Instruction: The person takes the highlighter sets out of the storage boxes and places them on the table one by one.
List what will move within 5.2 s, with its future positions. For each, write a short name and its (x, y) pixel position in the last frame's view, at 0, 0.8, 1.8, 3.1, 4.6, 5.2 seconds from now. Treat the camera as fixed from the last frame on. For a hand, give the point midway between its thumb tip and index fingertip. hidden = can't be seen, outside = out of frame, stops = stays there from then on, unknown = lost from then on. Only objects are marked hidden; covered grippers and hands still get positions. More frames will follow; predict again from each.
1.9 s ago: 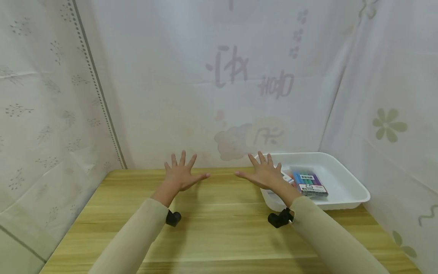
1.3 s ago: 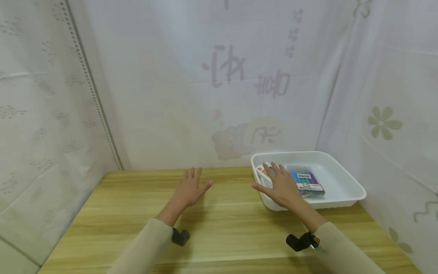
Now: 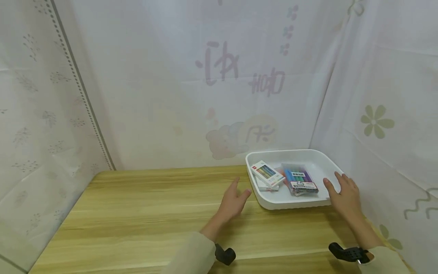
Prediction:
white plastic storage tray: (300, 178) (299, 178) (298, 179) (286, 182) (265, 185) (256, 186)
left hand: (252, 183) (264, 184) (261, 185) (246, 188) (223, 191) (213, 192)
right hand: (340, 177) (351, 186) (352, 189) (340, 193) (315, 198) (305, 200)

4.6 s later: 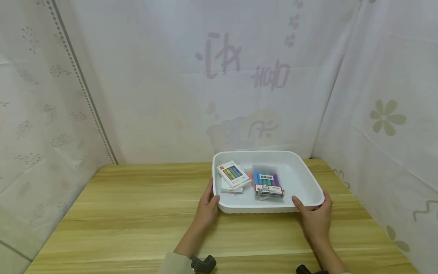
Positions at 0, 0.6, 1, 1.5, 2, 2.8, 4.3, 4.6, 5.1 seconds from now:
white plastic storage tray: (266, 181) (256, 182) (248, 182) (239, 182) (233, 182) (225, 180) stops
left hand: (223, 186) (213, 188) (204, 188) (195, 189) (189, 188) (182, 185) unknown
right hand: (318, 195) (308, 197) (298, 197) (290, 197) (283, 197) (275, 194) (285, 178) stops

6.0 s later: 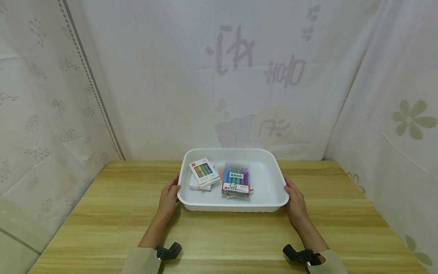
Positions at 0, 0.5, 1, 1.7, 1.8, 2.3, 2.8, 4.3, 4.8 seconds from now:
left hand: (187, 179) (184, 175) (186, 168) (199, 167) (201, 168) (206, 169) (209, 172) (211, 169) (212, 165)

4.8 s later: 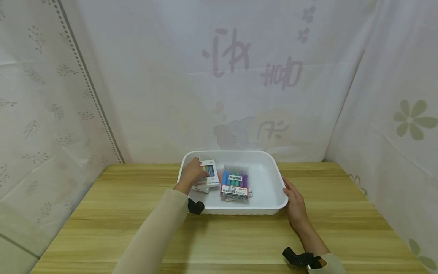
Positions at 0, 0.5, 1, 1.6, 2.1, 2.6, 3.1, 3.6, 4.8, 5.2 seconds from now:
white highlighter box with rainbow print: (207, 174) (208, 173) (210, 173) (210, 174) (209, 174) (208, 174) (202, 172) (194, 171) (165, 168) (155, 170)
left hand: (210, 167) (210, 166) (213, 164) (213, 166) (213, 166) (212, 166) (207, 164) (196, 163) (167, 160) (157, 163)

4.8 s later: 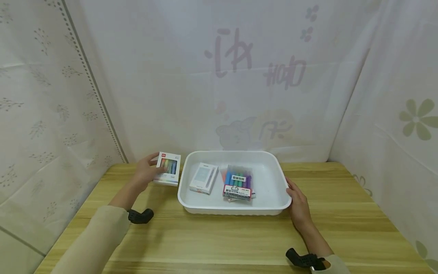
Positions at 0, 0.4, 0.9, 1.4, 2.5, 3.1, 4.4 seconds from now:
white highlighter box with rainbow print: (168, 168) (158, 169) (150, 174) (142, 177) (137, 185) stops
left hand: (170, 160) (160, 162) (152, 168) (144, 171) (138, 178) (137, 181) (140, 184)

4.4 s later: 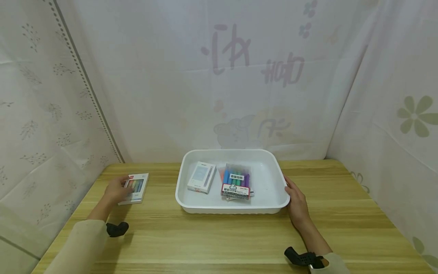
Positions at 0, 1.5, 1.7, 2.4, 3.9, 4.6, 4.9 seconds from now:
left hand: (136, 184) (172, 162) (178, 161) (193, 163) (205, 169) (209, 177) (211, 179)

